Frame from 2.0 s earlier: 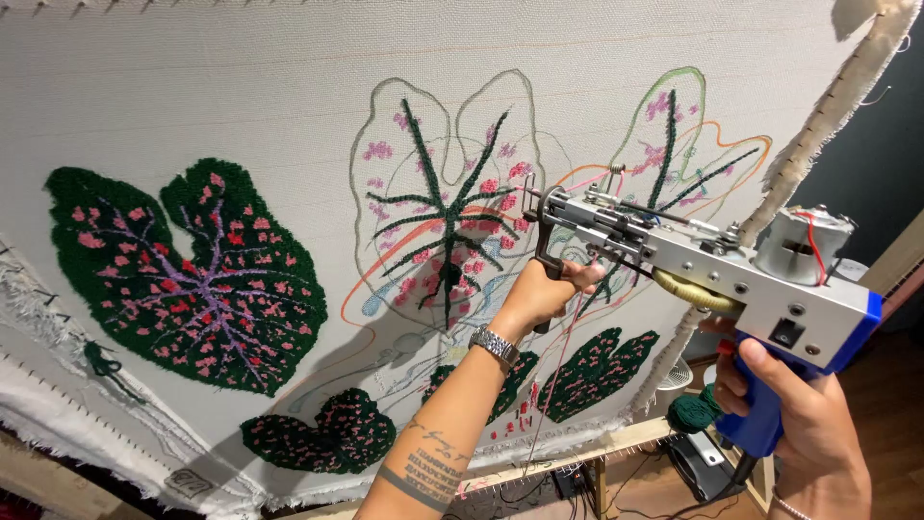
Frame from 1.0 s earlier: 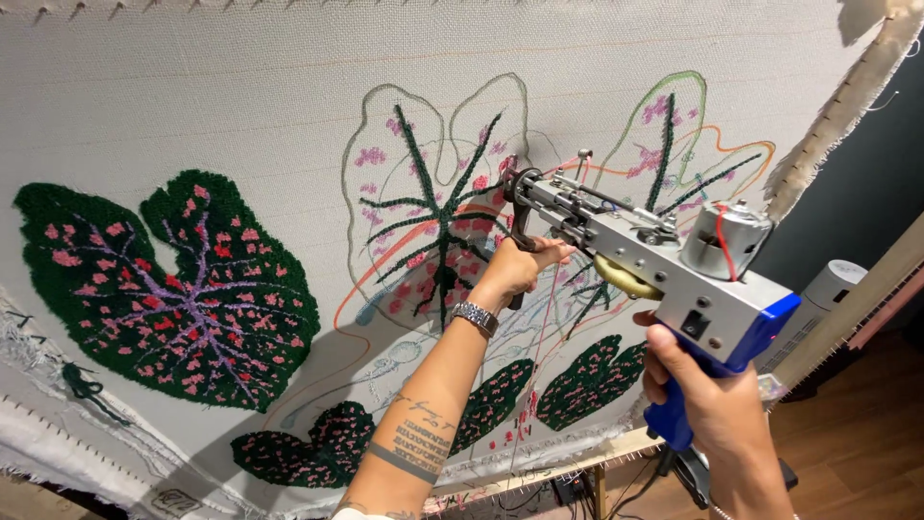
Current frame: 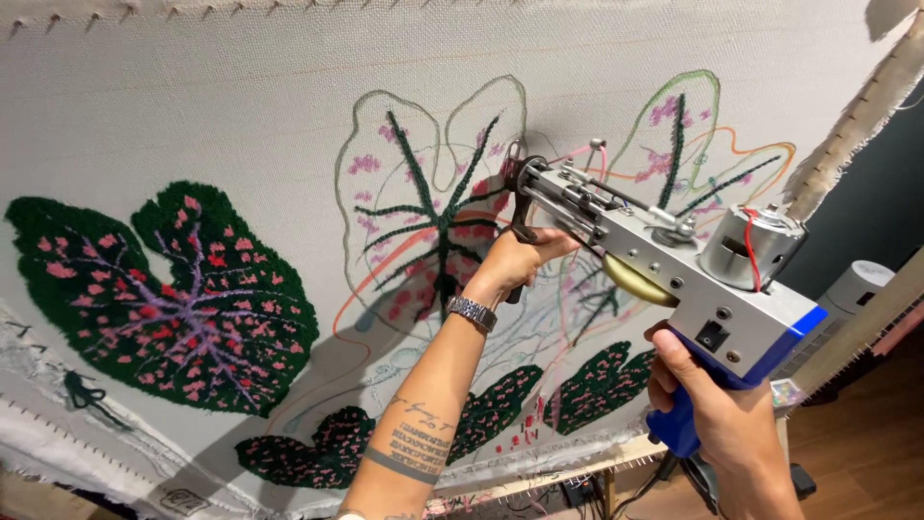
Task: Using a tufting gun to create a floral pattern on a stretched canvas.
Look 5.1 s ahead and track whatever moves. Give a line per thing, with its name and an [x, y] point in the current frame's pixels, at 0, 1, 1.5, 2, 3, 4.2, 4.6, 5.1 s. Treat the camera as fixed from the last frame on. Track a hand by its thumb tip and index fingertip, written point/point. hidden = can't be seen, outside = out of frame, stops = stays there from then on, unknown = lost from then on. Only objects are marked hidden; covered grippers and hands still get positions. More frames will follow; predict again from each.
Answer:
silver and blue tufting gun: [681, 279] [755, 323] [739, 311] [696, 295] [693, 286] [802, 358] stops
left hand: [574, 242]/[570, 244] [614, 302]/[605, 304] [608, 302]/[603, 299] [589, 266]/[584, 275] [584, 250]/[584, 248] [512, 206]/[516, 192] [516, 208]/[507, 202] [521, 204]/[527, 190]
right hand: [665, 339]/[665, 332] [761, 403]/[732, 367] [742, 387]/[716, 356] [688, 360]/[673, 341] [680, 346]/[667, 347] [818, 454]/[798, 416] [816, 449]/[781, 411] [818, 452]/[788, 406]

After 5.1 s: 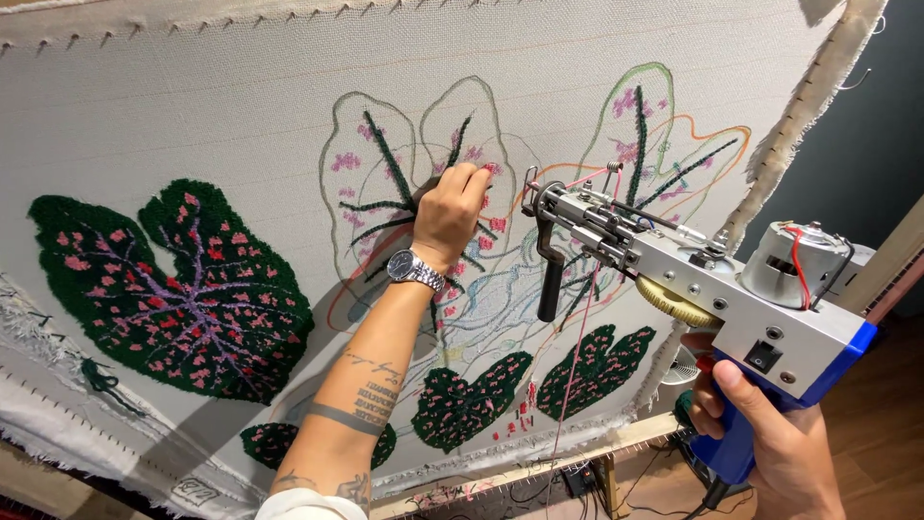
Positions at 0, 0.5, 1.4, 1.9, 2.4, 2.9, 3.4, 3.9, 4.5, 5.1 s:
silver and blue tufting gun: [716, 293] [710, 293] [703, 293] [701, 295] [696, 291] [687, 284] [673, 277] stops
left hand: [481, 184]/[486, 172] [481, 190]/[478, 176] [471, 186]/[469, 181] [478, 194]/[471, 182] [480, 190]/[474, 182] [490, 226]/[483, 228] [544, 277]/[552, 264] [563, 282]/[557, 287] [562, 290]/[555, 292] [563, 290]/[559, 288]
right hand: [726, 369]/[709, 339] [716, 366]/[699, 337] [712, 367]/[697, 338] [709, 369]/[686, 341] [705, 366]/[684, 339] [697, 355]/[677, 326] [680, 341]/[661, 321] stops

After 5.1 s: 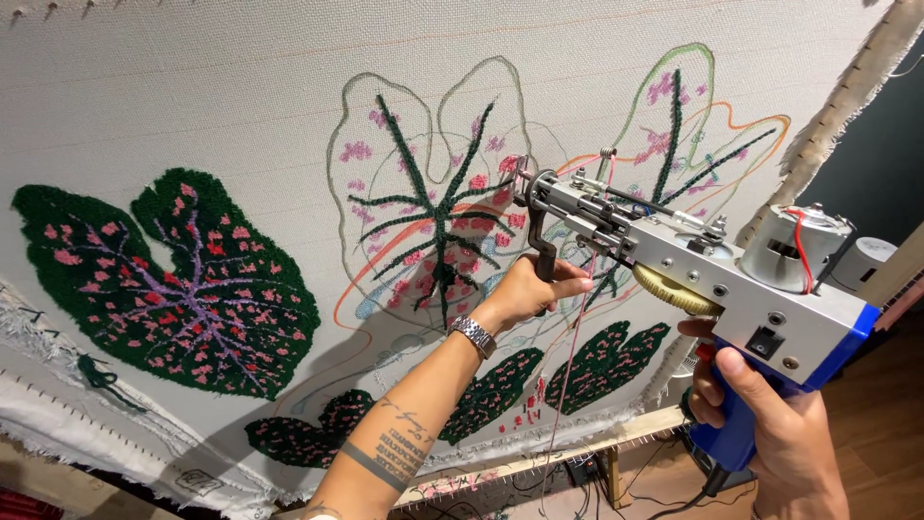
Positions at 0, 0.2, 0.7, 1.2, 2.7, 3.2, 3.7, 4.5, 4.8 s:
silver and blue tufting gun: [718, 285] [731, 292] [725, 284] [713, 281] [657, 260] [658, 256] [676, 256] [750, 295] [733, 283]
left hand: [589, 288]/[584, 285] [594, 290]/[591, 285] [592, 287]/[587, 284] [587, 277]/[581, 276] [557, 241]/[557, 242] [560, 227]/[563, 225] [572, 231]/[570, 228] [611, 275]/[612, 278] [604, 281]/[597, 284]
right hand: [725, 356]/[701, 327] [744, 365]/[727, 322] [737, 354]/[703, 326] [723, 349]/[697, 319] [634, 312]/[629, 301] [640, 307]/[639, 304] [658, 309]/[656, 301] [764, 367]/[747, 329] [747, 357]/[722, 325]

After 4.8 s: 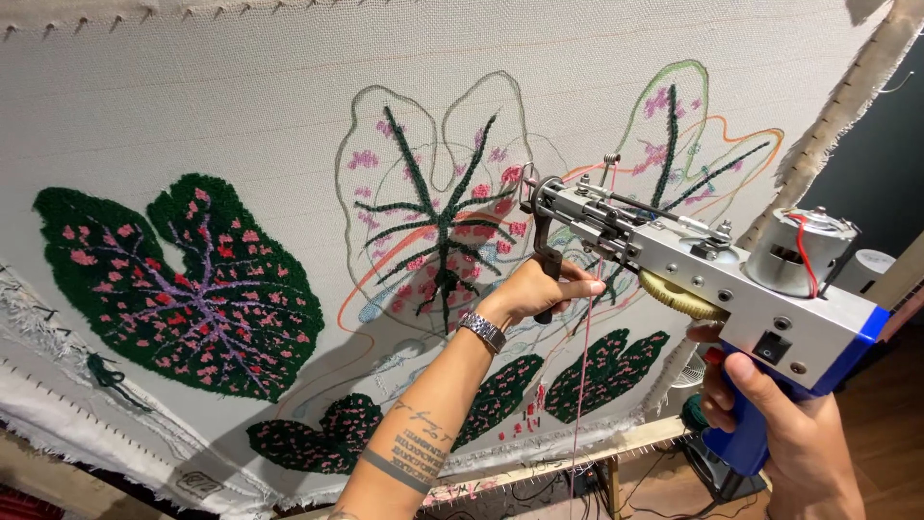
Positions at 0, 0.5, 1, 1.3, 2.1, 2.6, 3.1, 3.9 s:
silver and blue tufting gun: [723, 290] [698, 273] [660, 263] [660, 256] [717, 280] [730, 291] [720, 281] [662, 256]
left hand: [600, 288]/[593, 292] [592, 274]/[591, 273] [573, 243]/[570, 241] [569, 237]/[572, 233] [595, 257]/[603, 252] [604, 280]/[610, 282] [603, 273]/[607, 272] [568, 234]/[576, 233]
right hand: [737, 362]/[714, 331] [703, 337]/[684, 317] [647, 315]/[644, 314] [649, 309]/[647, 304] [730, 349]/[722, 318] [745, 366]/[719, 339] [733, 347]/[712, 320] [652, 307]/[647, 305]

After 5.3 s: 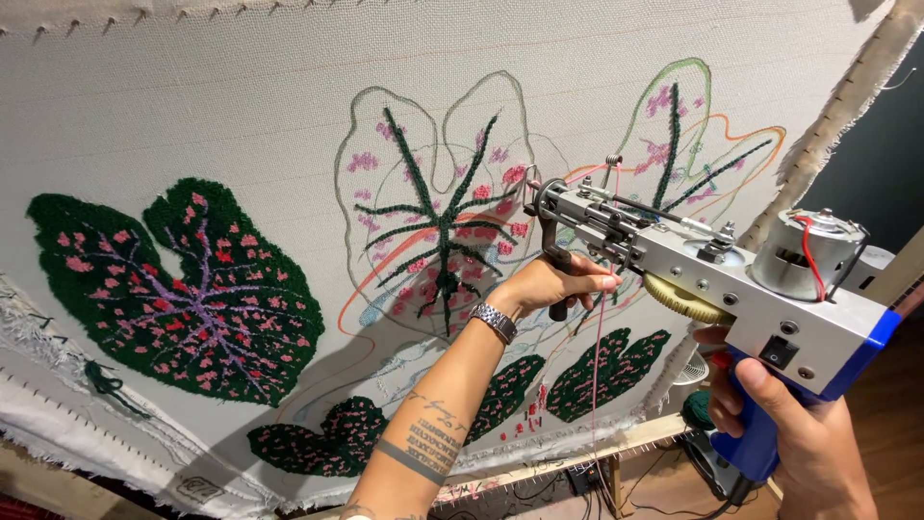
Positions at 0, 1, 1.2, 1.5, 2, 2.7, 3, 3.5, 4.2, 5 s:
silver and blue tufting gun: [731, 295] [658, 258] [659, 255] [671, 250] [737, 280] [734, 289] [721, 281] [664, 266] [679, 263] [763, 295]
left hand: [611, 282]/[612, 282] [570, 233]/[572, 237] [569, 228]/[576, 230] [578, 224]/[585, 223] [619, 257]/[628, 245] [620, 265]/[624, 270] [612, 260]/[618, 261] [572, 237]/[577, 245] [578, 231]/[582, 236] [631, 266]/[635, 274]
right hand: [744, 366]/[714, 337] [643, 306]/[639, 308] [648, 300]/[640, 305] [658, 297]/[653, 301] [747, 352]/[722, 327] [748, 353]/[734, 326] [734, 345]/[715, 319] [650, 316]/[641, 318] [668, 312]/[658, 312] [785, 365]/[753, 344]

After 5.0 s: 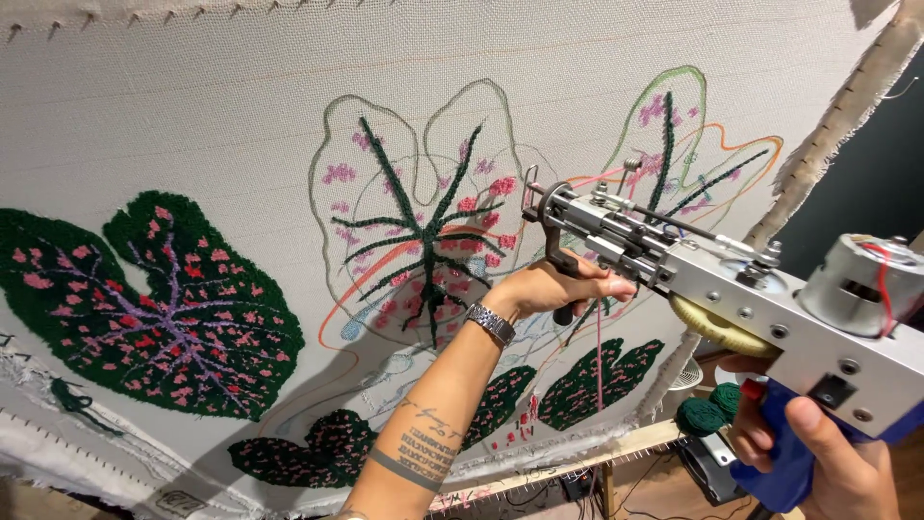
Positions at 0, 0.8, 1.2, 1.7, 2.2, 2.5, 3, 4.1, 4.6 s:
silver and blue tufting gun: [765, 321] [695, 287] [660, 284] [666, 276] [756, 310] [759, 322] [734, 307] [705, 296] [661, 288]
left hand: [624, 287]/[629, 294] [594, 267]/[593, 271] [566, 248]/[557, 258] [564, 249]/[571, 243] [612, 289]/[623, 285] [626, 297]/[632, 291] [612, 296]/[605, 297] [602, 278]/[593, 282] [569, 261]/[563, 264]
right hand: [790, 399]/[755, 371] [702, 352]/[689, 336] [650, 340]/[642, 338] [662, 335]/[648, 335] [788, 390]/[755, 345] [794, 409]/[752, 363] [768, 388]/[728, 349] [723, 367]/[694, 341] [653, 351]/[648, 344]

